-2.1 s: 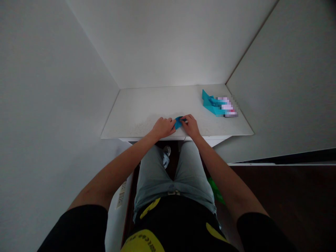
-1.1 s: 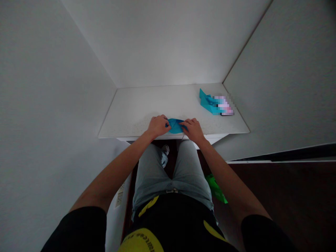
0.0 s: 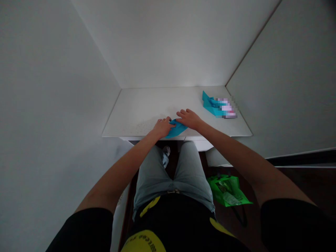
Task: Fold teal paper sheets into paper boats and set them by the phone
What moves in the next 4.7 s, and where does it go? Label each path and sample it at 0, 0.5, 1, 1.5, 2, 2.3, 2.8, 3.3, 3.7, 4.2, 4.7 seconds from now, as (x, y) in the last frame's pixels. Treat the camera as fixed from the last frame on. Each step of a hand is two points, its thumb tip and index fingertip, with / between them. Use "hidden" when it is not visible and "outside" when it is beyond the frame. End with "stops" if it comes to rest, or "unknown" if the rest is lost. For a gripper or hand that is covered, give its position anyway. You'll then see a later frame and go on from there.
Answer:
teal paper sheet: (177, 128) (178, 128) (180, 126) (181, 122) (182, 124) (183, 122) (185, 120) (181, 122) (177, 129) stops
left hand: (171, 129)/(175, 127) (172, 129)/(175, 128) (175, 131)/(177, 128) (174, 131)/(178, 120) (175, 133)/(170, 120) (175, 133)/(170, 122) (174, 131)/(170, 123) (170, 130)/(166, 124) (161, 131)/(163, 124) stops
right hand: (180, 121)/(178, 121) (181, 119)/(180, 122) (186, 122)/(185, 121) (191, 117)/(194, 117) (198, 116)/(201, 117) (202, 112)/(205, 113) (206, 107)/(209, 108) (205, 110)/(207, 108) (188, 113)/(192, 113) (191, 112)/(186, 109) (177, 122)/(177, 115)

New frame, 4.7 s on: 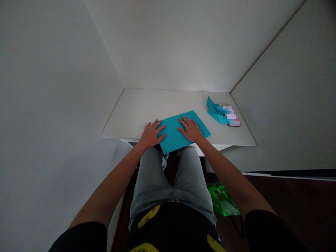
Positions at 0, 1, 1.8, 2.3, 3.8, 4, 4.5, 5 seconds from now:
teal paper sheet: (180, 131) (137, 111) stops
teal paper sheet: (217, 117) (205, 116) (182, 126) (179, 126) (191, 127) (192, 125) (188, 128) (189, 122)
left hand: (165, 135)/(166, 126) (137, 122)/(127, 118) (173, 127)/(175, 121) (175, 126)/(173, 123) (186, 132)/(183, 128) (185, 129)/(184, 127) (181, 126)/(181, 126) (176, 126)/(177, 125)
right hand: (180, 127)/(180, 119) (210, 123)/(207, 121) (183, 127)/(185, 122) (180, 129)/(181, 123) (191, 122)/(191, 124) (189, 122)/(191, 124) (192, 121)/(192, 125) (197, 120)/(194, 126)

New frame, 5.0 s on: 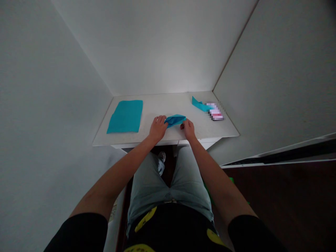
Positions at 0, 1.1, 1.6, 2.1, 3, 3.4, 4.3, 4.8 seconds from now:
teal paper sheet: (175, 120) (177, 121) (171, 126) (168, 128) (163, 126) (163, 125) (166, 122) (174, 123)
left hand: (165, 127)/(167, 126) (168, 127)/(170, 127) (174, 141)/(172, 137) (162, 133)/(165, 132) (168, 133)/(169, 130) (168, 133)/(169, 131) (168, 134)/(170, 129) (169, 133)/(166, 125)
right hand: (183, 119)/(182, 125) (187, 118)/(184, 123) (183, 122)/(181, 120) (173, 128)/(172, 122) (171, 127)/(170, 124) (165, 122)/(165, 121) (171, 114)/(170, 113) (183, 116)/(181, 112)

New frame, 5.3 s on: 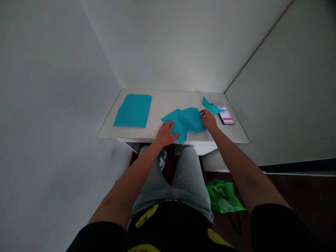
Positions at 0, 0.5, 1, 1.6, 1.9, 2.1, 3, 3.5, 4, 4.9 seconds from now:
teal paper sheet: (184, 122) (184, 125) (182, 125) (180, 125) (181, 126) (180, 126) (142, 63) (135, 108) stops
teal paper sheet: (212, 108) (212, 108) (212, 108) (212, 108) (212, 108) (212, 108) (210, 107) (194, 111) (181, 121) (183, 126)
left hand: (178, 133)/(173, 123) (173, 134)/(169, 123) (173, 132)/(169, 121) (173, 134)/(169, 121) (173, 145)/(174, 128) (170, 147)/(176, 135) (121, 67)/(129, 51) (149, 127)/(147, 120) (171, 124)/(167, 114) (177, 126)/(178, 121)
right hand: (202, 116)/(199, 113) (199, 119)/(198, 112) (182, 121)/(184, 114) (184, 119)/(186, 111) (186, 119)/(189, 110) (186, 119)/(189, 110) (211, 114)/(215, 106) (200, 116)/(197, 116) (185, 123)/(184, 123) (187, 124)/(189, 115)

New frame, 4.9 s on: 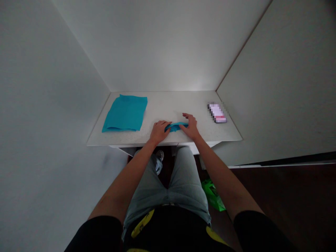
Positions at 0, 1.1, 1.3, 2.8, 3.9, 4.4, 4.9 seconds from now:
teal paper sheet: (176, 127) (179, 130) (180, 130) (177, 122) (172, 133) (173, 131) (173, 136)
left hand: (170, 127)/(171, 122) (173, 127)/(175, 122) (173, 128)/(176, 123) (171, 124)/(172, 117) (174, 123)/(177, 123) (173, 122)/(176, 124) (175, 127)/(178, 122)
right hand: (180, 125)/(182, 115) (179, 121)/(180, 123) (178, 121)/(180, 123) (183, 124)/(184, 128) (178, 127)/(177, 122) stops

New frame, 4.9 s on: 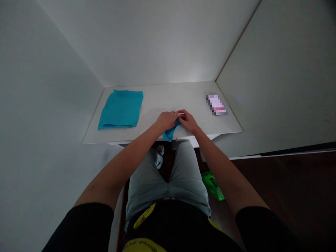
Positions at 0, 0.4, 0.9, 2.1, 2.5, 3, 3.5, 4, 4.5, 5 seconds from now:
teal paper sheet: (171, 130) (170, 126) (174, 121) (181, 112) (177, 113) (172, 114) (165, 109) (164, 106) (171, 115) (174, 119)
left hand: (173, 121)/(176, 116) (172, 114)/(171, 115) (166, 106)/(166, 107) (173, 113)/(173, 105) (167, 111)/(167, 110) (160, 109)/(159, 114) (148, 107)/(150, 110) (155, 106)/(158, 108) (146, 113)/(148, 116) (160, 118)/(157, 110)
right hand: (177, 120)/(176, 114) (175, 119)/(175, 115) (177, 115)/(179, 116) (185, 109)/(187, 113) (184, 110)/(185, 113) (186, 108)/(188, 111) (185, 108)/(186, 109) (171, 115)/(168, 119) (188, 114)/(187, 116) (190, 121)/(193, 118)

